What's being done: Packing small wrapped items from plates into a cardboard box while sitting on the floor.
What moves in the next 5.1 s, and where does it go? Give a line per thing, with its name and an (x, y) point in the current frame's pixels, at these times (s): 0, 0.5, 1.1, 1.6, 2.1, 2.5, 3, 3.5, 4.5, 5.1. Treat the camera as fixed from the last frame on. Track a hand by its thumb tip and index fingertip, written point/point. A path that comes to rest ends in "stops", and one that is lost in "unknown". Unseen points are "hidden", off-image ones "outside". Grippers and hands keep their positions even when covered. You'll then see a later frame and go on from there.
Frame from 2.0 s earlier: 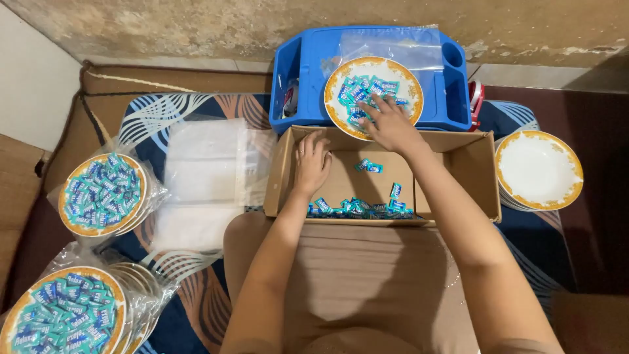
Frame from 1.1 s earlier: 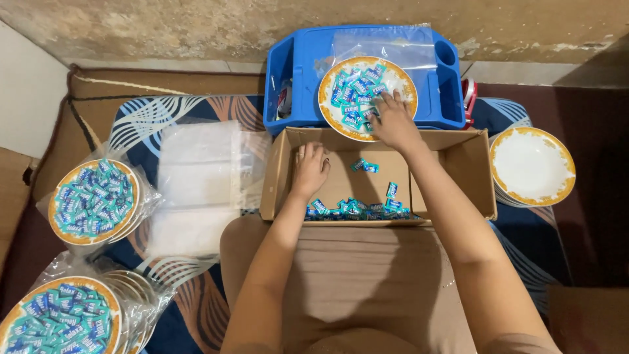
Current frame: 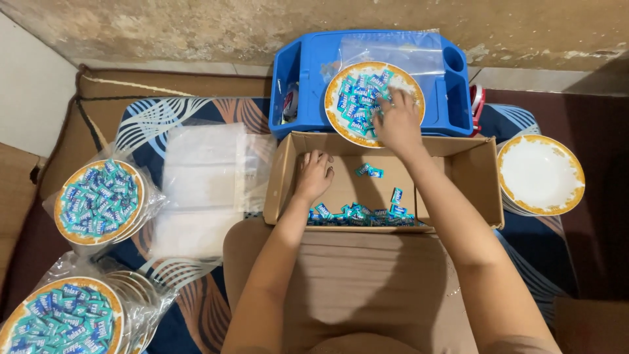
teal and blue wrapped candies: hidden hidden hidden hidden hidden hidden hidden hidden (340, 157) (358, 132)
left hand: (330, 172)/(331, 164) (331, 174)/(330, 167) (332, 178)/(331, 172) (331, 180)/(331, 175) (332, 183)/(331, 179) (332, 213)/(323, 191) (337, 222)/(343, 216) (338, 219)/(343, 217) (337, 160)/(335, 148) (353, 134)/(360, 132)
right hand: (377, 115)/(378, 101) (356, 124)/(357, 114) (373, 121)/(372, 112) (393, 113)/(393, 100) (423, 98)/(423, 102) (395, 182)/(399, 179) (383, 223)/(385, 210) (373, 222)/(371, 217) (396, 197)/(394, 195) (393, 199)/(392, 196)

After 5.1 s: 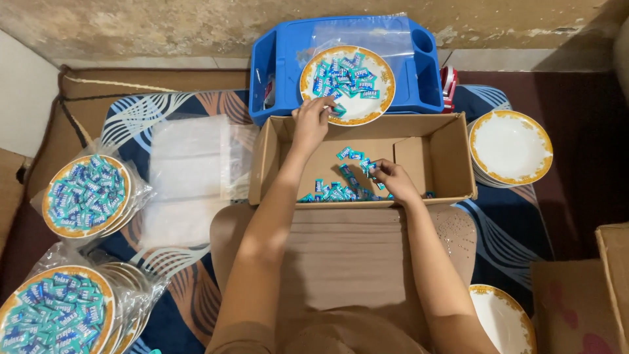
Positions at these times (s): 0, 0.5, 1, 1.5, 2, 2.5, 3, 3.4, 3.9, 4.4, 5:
teal and blue wrapped candies: (369, 167) (367, 167) (373, 152) (356, 100) (354, 104) (354, 104) (354, 104) (354, 104) hidden hidden hidden
teal and blue wrapped candy: hidden hidden hidden hidden hidden hidden (326, 189) (321, 153) (328, 102) hidden hidden
teal and blue wrapped candy: hidden hidden hidden hidden hidden hidden (355, 192) (364, 166) (363, 99) hidden hidden
left hand: (330, 109)/(336, 107) (329, 110)/(329, 101) (303, 132)/(301, 126) (315, 148)/(312, 143) (322, 178)/(325, 168) (322, 208)/(330, 205) (320, 198)/(325, 196) (322, 158)/(319, 144) (319, 118)/(329, 115) (322, 193)/(324, 185) (321, 206)/(319, 205)
right hand: (372, 171)/(371, 168) (371, 171)/(369, 169) (376, 159)/(377, 149) (361, 106)/(360, 97) (392, 126)/(392, 131) (355, 206)/(348, 196) (365, 197)/(358, 193) (371, 166)/(370, 152) (377, 115)/(369, 94) (368, 179)/(374, 173) (372, 209)/(366, 207)

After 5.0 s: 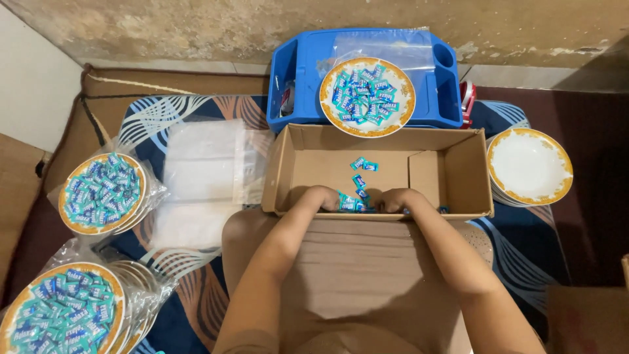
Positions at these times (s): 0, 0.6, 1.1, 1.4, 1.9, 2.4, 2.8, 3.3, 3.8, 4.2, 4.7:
teal and blue wrapped candy: (344, 201) (334, 163) (323, 157) (326, 148) (349, 100) hidden hidden hidden hidden hidden hidden
teal and blue wrapped candy: hidden (388, 174) (383, 173) (400, 151) (381, 103) hidden hidden hidden hidden hidden hidden
teal and blue wrapped candies: hidden hidden hidden hidden hidden hidden hidden (349, 198) (343, 177) (348, 173) (333, 129)
teal and blue wrapped candies: hidden hidden hidden hidden hidden hidden hidden (371, 195) (390, 171) stops
left hand: (334, 210)/(332, 209) (335, 172)/(340, 163) (326, 159)/(326, 147) (326, 153)/(321, 140) (350, 106)/(349, 103) (325, 147)/(326, 140) (337, 213)/(338, 210) (340, 201)/(343, 204) (341, 175)/(350, 168) (346, 173)/(354, 162) (334, 133)/(333, 118)
right hand: (386, 216)/(379, 214) (391, 170)/(391, 160) (389, 172)/(392, 166) (405, 151)/(405, 151) (386, 115)/(378, 107) (380, 158)/(378, 156) (366, 213)/(364, 205) (373, 200)/(369, 193) (388, 174)/(389, 165) stops

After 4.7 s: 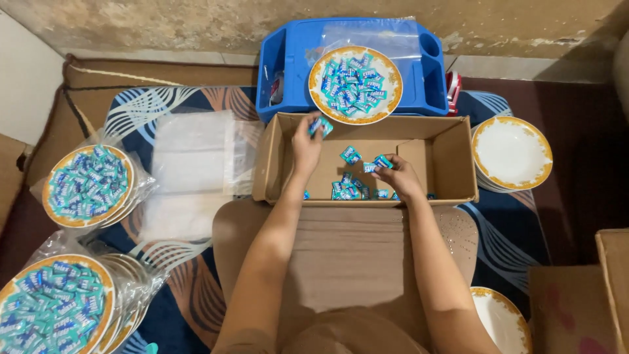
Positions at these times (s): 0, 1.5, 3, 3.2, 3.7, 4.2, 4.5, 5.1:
teal and blue wrapped candies: (378, 164) (362, 101) hidden hidden hidden hidden hidden hidden
teal and blue wrapped candies: hidden hidden hidden hidden (344, 196) (342, 179) (336, 170) (327, 163)
teal and blue wrapped candies: hidden hidden hidden hidden hidden (366, 183) (377, 174) (359, 175)
left hand: (322, 130)/(320, 115) (307, 140)/(305, 132) (329, 177)/(333, 166) (334, 192)/(345, 179) (328, 212)/(335, 207) (336, 176)/(339, 171) (331, 165)/(335, 161) (324, 168)/(325, 155)
right hand: (375, 168)/(379, 158) (364, 103)/(360, 99) (386, 135)/(382, 131) (361, 178)/(346, 160) (364, 206)/(374, 208) (370, 187)/(361, 169) (382, 169)/(378, 152) (368, 182)/(361, 170)

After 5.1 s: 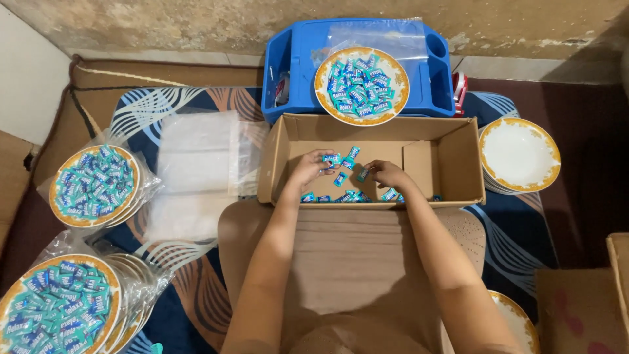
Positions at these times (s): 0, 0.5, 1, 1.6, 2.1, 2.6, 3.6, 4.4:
teal and blue wrapped candies: (332, 160) (330, 113) (339, 86) hidden hidden hidden hidden hidden
teal and blue wrapped candies: (365, 173) (364, 173) (359, 157) hidden hidden hidden hidden hidden
teal and blue wrapped candy: hidden hidden hidden hidden hidden hidden (328, 169) (353, 105)
left hand: (329, 165)/(331, 152) (330, 119)/(328, 104) (336, 93)/(340, 90) (317, 129)/(320, 122) (340, 208)/(345, 199) (319, 208)/(321, 210) (321, 169)/(323, 164) (349, 106)/(353, 98)
right hand: (373, 179)/(366, 168) (365, 180)/(360, 173) (369, 159)/(364, 147) (412, 111)/(416, 103) (364, 191)/(360, 177) (352, 212)/(351, 209) (371, 173)/(368, 167) (371, 170)/(372, 159)

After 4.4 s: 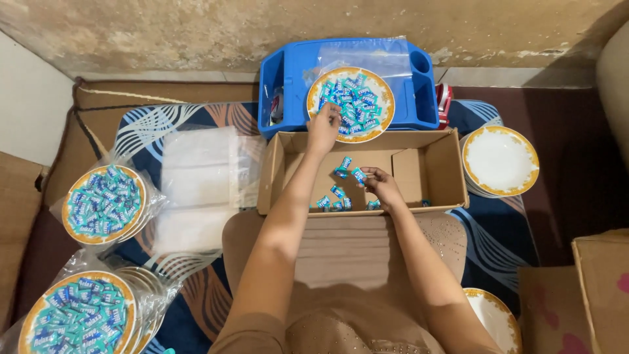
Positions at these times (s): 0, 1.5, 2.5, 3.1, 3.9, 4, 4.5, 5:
teal and blue wrapped candy: hidden hidden (328, 194) (315, 146) (329, 107) (328, 108) (332, 120) hidden
teal and blue wrapped candies: hidden hidden (349, 194) (361, 157) (376, 111) (373, 112) (374, 115) hidden
left hand: (337, 119)/(340, 111) (313, 210)/(318, 202) (323, 190)/(326, 189) (312, 145)/(311, 138) (327, 106)/(326, 103) (326, 106)/(325, 103) (323, 121)/(332, 121) (328, 201)/(339, 192)
right hand: (362, 179)/(362, 168) (373, 207)/(376, 200) (353, 193)/(350, 189) (364, 161)/(365, 151) (381, 111)/(382, 108) (377, 113)/(379, 110) (380, 113)/(376, 110) (358, 175)/(352, 175)

